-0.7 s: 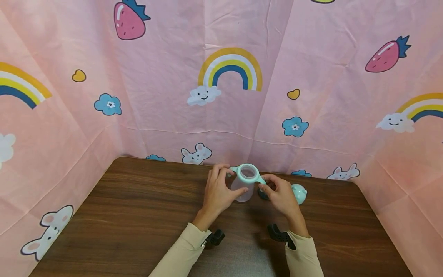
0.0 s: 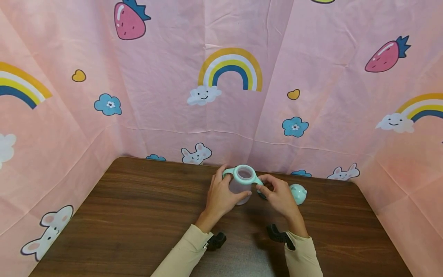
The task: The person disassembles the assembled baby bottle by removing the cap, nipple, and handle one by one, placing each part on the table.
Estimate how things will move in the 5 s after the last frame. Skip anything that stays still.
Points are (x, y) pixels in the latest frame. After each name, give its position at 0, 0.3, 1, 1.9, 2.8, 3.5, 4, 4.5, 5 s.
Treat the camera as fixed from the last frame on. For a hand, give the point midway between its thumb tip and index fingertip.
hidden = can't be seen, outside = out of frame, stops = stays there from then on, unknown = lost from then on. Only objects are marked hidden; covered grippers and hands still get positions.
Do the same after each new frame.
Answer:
mint green bottle handle ring: (244, 175) (243, 176) (243, 176) (245, 172) (250, 168) (260, 165) (269, 164) (278, 166) (285, 166)
right hand: (249, 183) (248, 184) (248, 186) (247, 184) (252, 181) (261, 179) (269, 178) (279, 178) (286, 180)

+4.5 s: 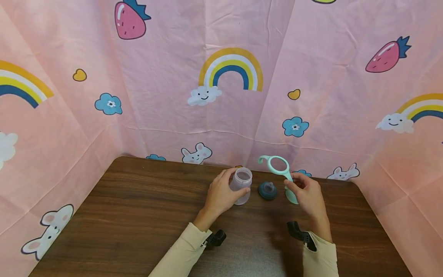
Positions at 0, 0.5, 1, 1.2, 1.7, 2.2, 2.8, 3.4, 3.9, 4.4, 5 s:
mint green bottle handle ring: (278, 165) (285, 166) (298, 170) (302, 171) (310, 176) (317, 181) (323, 187) (319, 190) (317, 192) stops
right hand: (279, 178) (286, 180) (298, 183) (301, 185) (309, 189) (315, 194) (323, 199) (320, 203) (318, 205) (317, 206) (322, 198)

